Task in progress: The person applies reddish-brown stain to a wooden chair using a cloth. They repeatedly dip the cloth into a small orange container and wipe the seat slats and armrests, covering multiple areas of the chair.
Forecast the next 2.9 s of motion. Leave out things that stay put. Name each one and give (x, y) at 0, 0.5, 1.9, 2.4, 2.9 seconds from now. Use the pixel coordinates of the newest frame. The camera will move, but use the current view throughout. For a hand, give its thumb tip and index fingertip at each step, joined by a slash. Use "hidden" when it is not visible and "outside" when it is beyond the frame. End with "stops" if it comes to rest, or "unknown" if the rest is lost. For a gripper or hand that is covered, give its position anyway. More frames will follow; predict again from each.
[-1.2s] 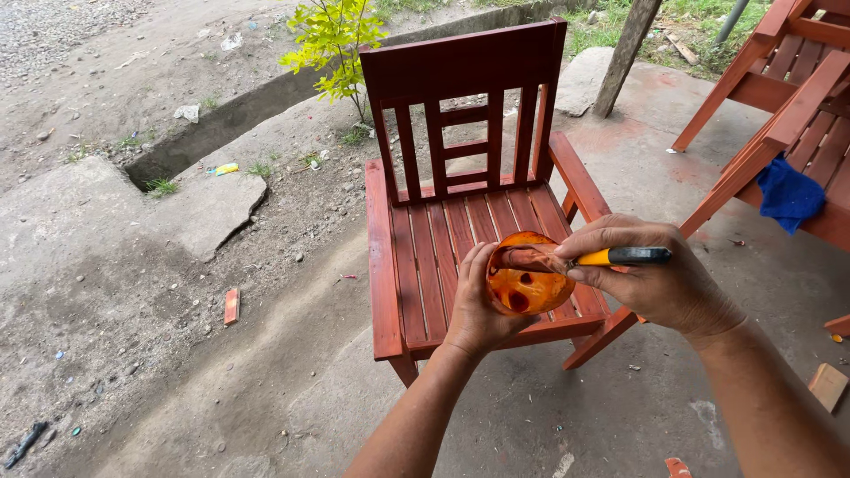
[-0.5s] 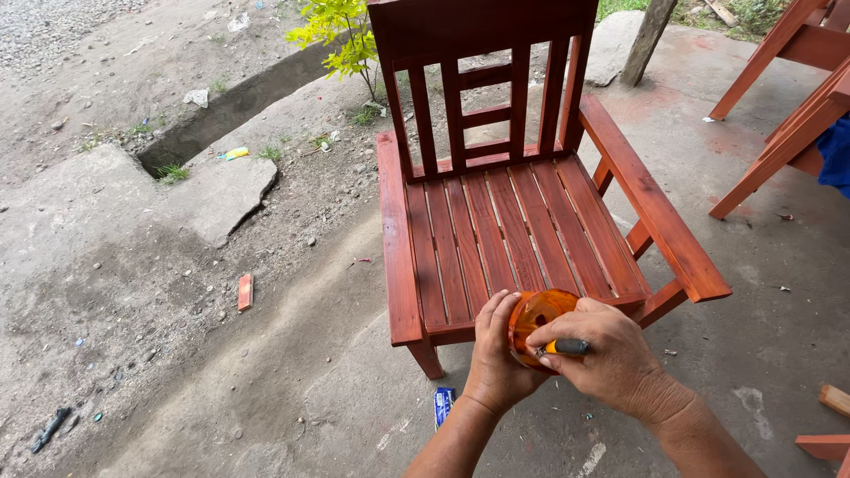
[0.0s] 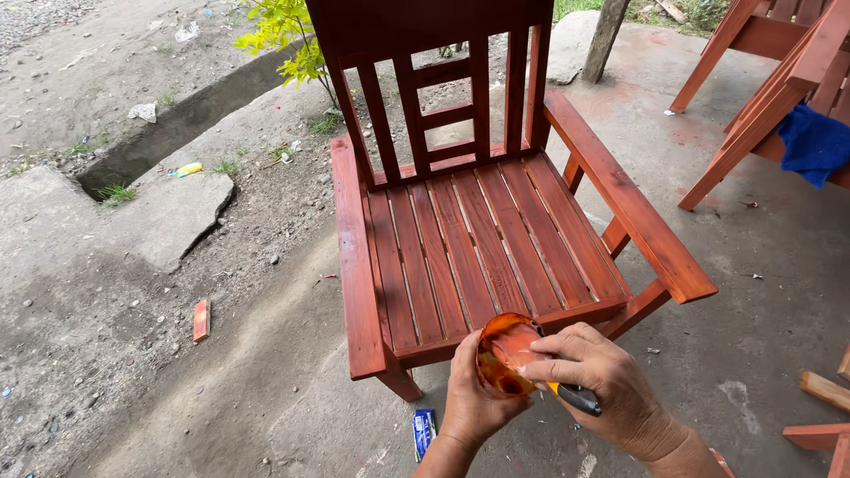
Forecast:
small orange stain container: (510, 356) (542, 344) (413, 375) (376, 375) (374, 372)
cloth-wrapped brush with yellow and black handle: (545, 374) (582, 358) (463, 306) (445, 308) (444, 309)
left hand: (530, 397)/(481, 327) (561, 381)/(519, 320) (439, 400)/(406, 360) (405, 395)/(366, 365) (402, 392)/(364, 361)
right hand: (538, 382)/(525, 368) (569, 369)/(563, 356) (482, 303)/(474, 302) (457, 304)/(448, 300) (458, 306)/(450, 303)

